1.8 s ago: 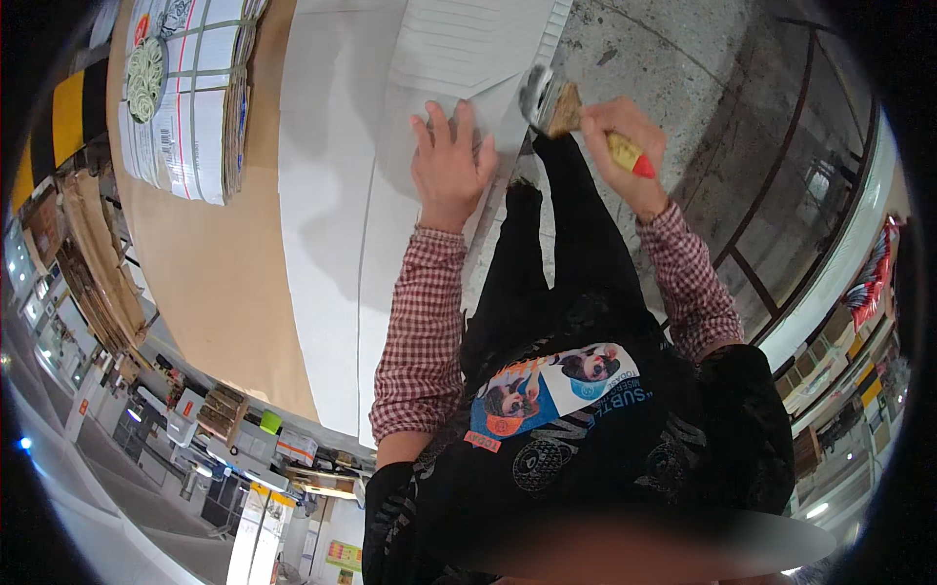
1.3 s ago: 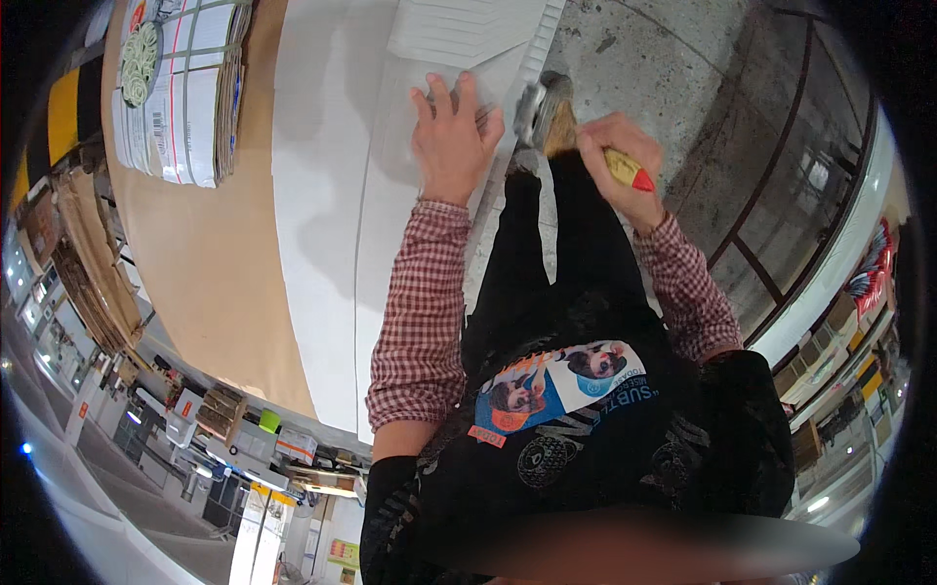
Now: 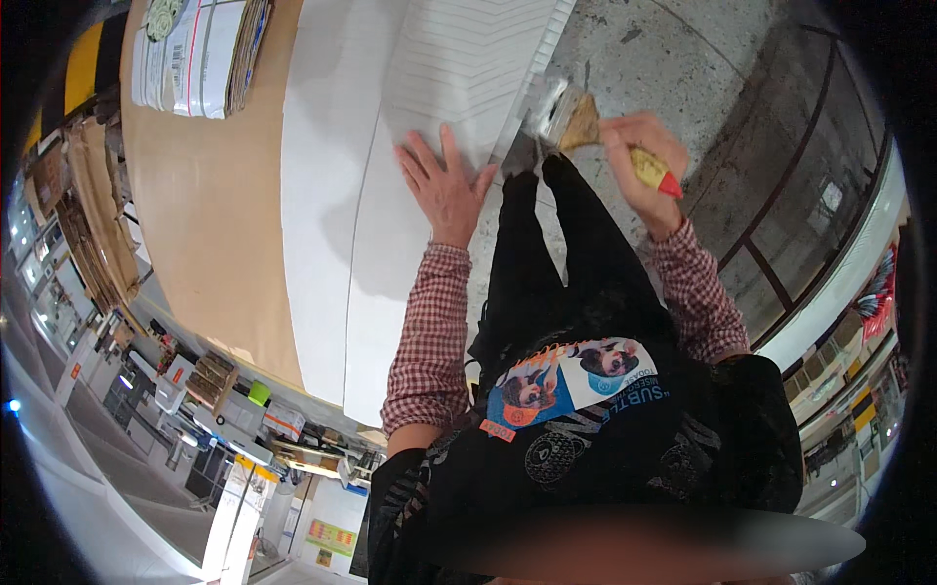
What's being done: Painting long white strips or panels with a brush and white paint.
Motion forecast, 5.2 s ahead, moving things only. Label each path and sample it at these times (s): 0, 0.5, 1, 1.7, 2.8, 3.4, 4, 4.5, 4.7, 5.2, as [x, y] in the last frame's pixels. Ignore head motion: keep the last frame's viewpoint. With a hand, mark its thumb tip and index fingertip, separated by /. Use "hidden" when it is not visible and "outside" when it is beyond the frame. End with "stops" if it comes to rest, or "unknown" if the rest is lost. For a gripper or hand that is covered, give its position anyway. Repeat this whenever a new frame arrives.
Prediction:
wide paintbrush with yellow, red-tipped handle: [600, 132] [570, 163] [554, 191] [561, 184] [559, 212] [541, 220] [520, 253] [525, 240] [503, 283] [493, 304]
left hand: [486, 157]/[446, 123] [465, 140]/[450, 111] [485, 159]/[449, 122] [459, 168]/[444, 140] [459, 188]/[452, 164] [451, 228]/[428, 200] [454, 217]/[445, 193] [446, 245]/[423, 218] [440, 242]/[427, 216] [450, 244]/[430, 219]
right hand: [604, 132]/[611, 137] [570, 160]/[577, 162] [561, 189]/[565, 194] [562, 190]/[567, 192] [559, 215]/[564, 219] [545, 225]/[549, 229] [527, 253]/[530, 255] [527, 244]/[532, 247] [508, 278]/[511, 280] [497, 302]/[501, 305]

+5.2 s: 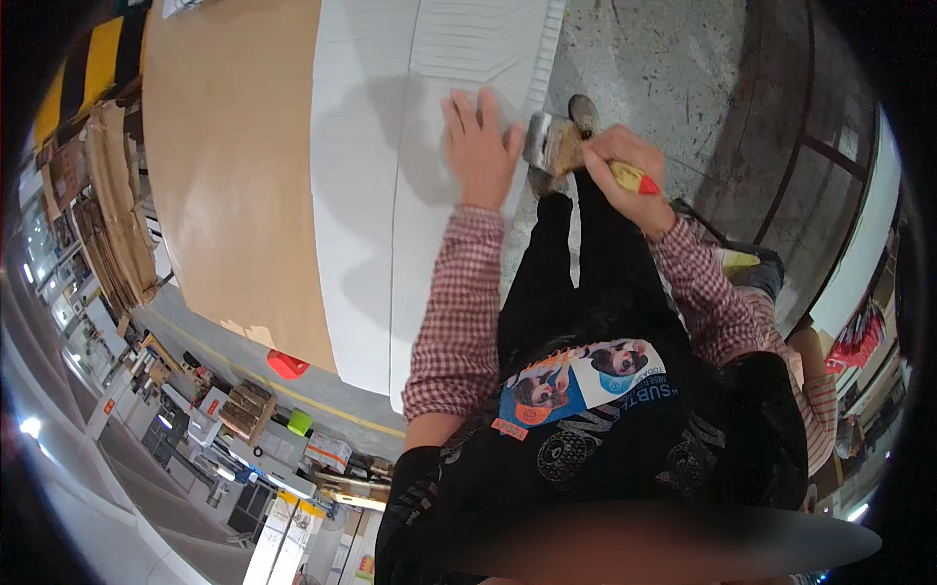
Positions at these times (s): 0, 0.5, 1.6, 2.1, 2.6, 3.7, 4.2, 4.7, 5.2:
wide paintbrush with yellow, red-tipped handle: [586, 155] [583, 126] hidden hidden hidden hidden hidden hidden hidden
left hand: [511, 123]/[483, 94] [485, 165]/[464, 137] [452, 15]/outside outside outside outside outside [595, 111]/[555, 126] [484, 240]/[453, 246]
right hand: [591, 149]/[597, 154] [582, 130]/[591, 134] unknown

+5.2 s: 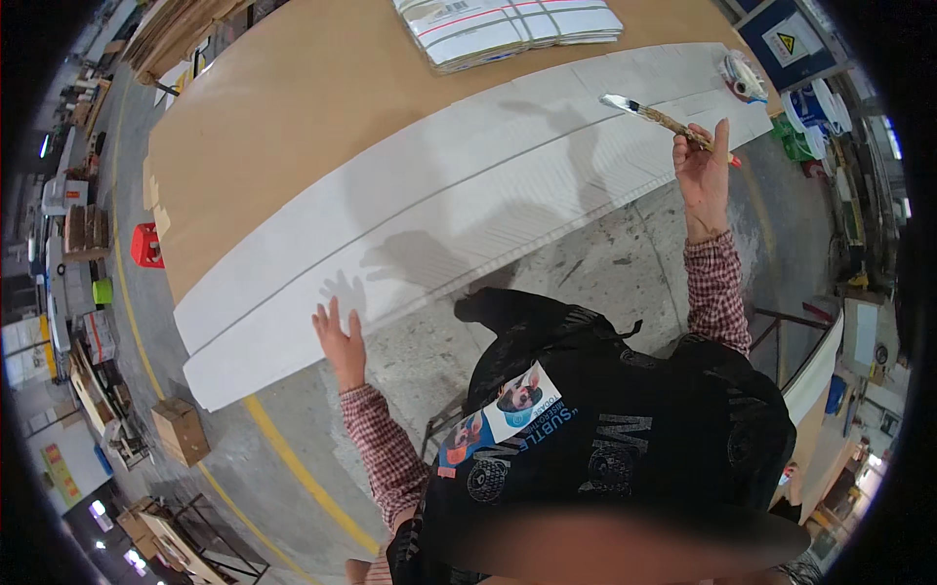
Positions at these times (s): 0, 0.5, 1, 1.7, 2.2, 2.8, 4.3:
wide paintbrush with yellow, red-tipped handle: [669, 124] [660, 163] [584, 279] [504, 303] [490, 309] [495, 300] [478, 305]
left hand: [352, 314]/[333, 298] [385, 268]/[381, 242] [426, 263]/[429, 224] [413, 280]/[424, 239] [407, 278]/[422, 244] stops
right hand: [724, 123]/[691, 124] [707, 176]/[673, 170] [629, 298]/[617, 294] [528, 309]/[519, 310] [513, 308]/[503, 310] [519, 298]/[510, 299] [486, 313]/[483, 314]

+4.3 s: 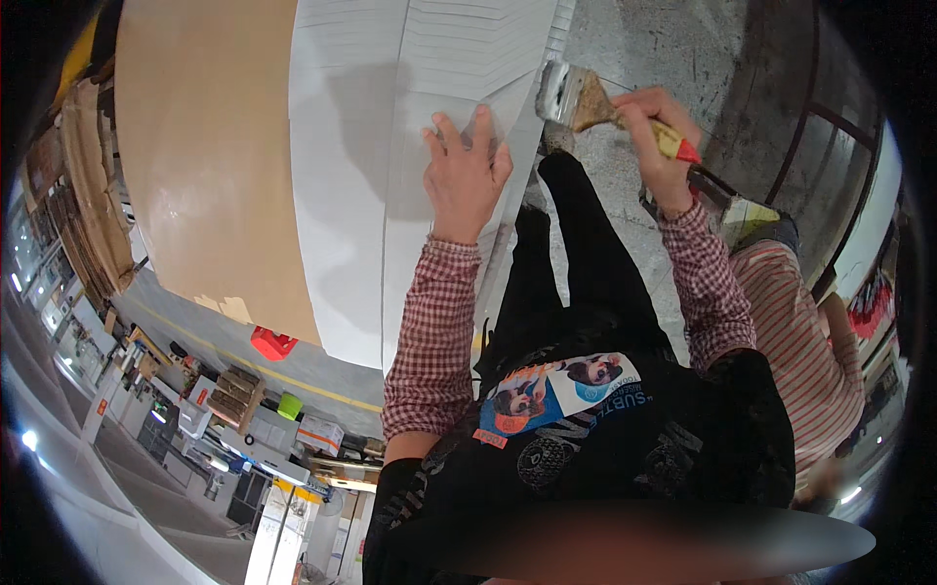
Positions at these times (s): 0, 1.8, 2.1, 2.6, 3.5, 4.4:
wide paintbrush with yellow, red-tipped handle: [611, 113] [574, 206] [553, 240] [551, 244] [539, 250] [543, 270]
left hand: [499, 147]/[481, 107] [469, 196]/[459, 168] [485, 210]/[454, 178] [469, 226]/[453, 198] [453, 252]/[435, 228] [460, 277]/[434, 256]
right hand: [628, 114]/[626, 117] [576, 211]/[575, 211] [565, 233]/[566, 233] [566, 240]/[566, 240] [554, 250]/[555, 252] [553, 274]/[555, 275]

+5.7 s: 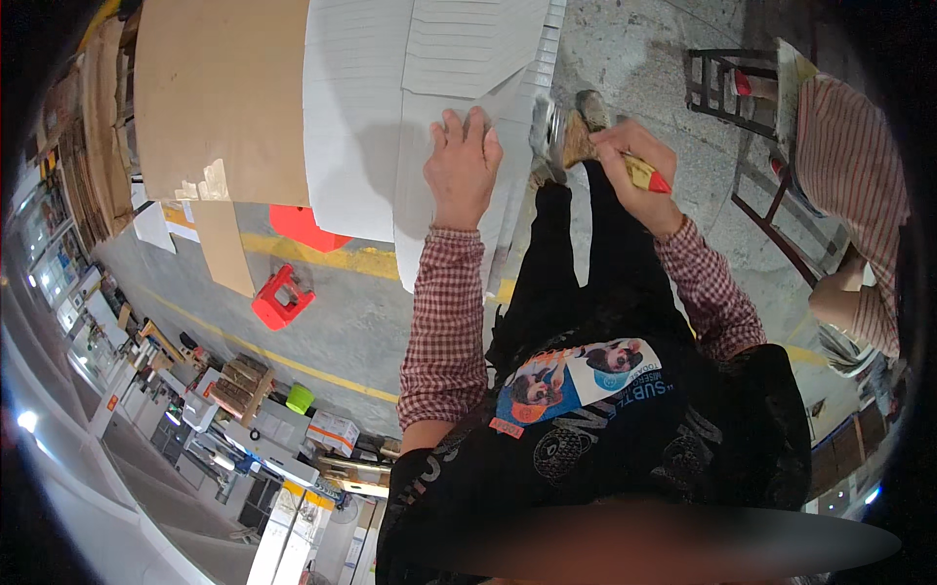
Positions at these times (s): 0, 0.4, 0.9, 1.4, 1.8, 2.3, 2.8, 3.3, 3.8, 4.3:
wide paintbrush with yellow, red-tipped handle: [594, 148] [595, 147] [593, 135] [580, 170] [591, 168] [585, 193] [583, 220] [572, 272] [653, 209] [662, 240]
left hand: [490, 134]/[476, 108] [505, 129]/[484, 101] [496, 166]/[474, 136] [497, 167]/[474, 138] [493, 206]/[463, 176] [490, 191]/[471, 164] [500, 219]/[470, 181] [498, 207]/[476, 168] [398, 226]/[396, 212] [446, 202]/[461, 201]
right hand: [607, 139]/[608, 141] [606, 143]/[608, 145] [603, 132]/[606, 134] [591, 167]/[593, 169] [602, 169]/[601, 172] [591, 198]/[592, 198] [592, 223]/[593, 222] [579, 275]/[581, 272] [691, 238]/[685, 231] [713, 251]/[696, 254]

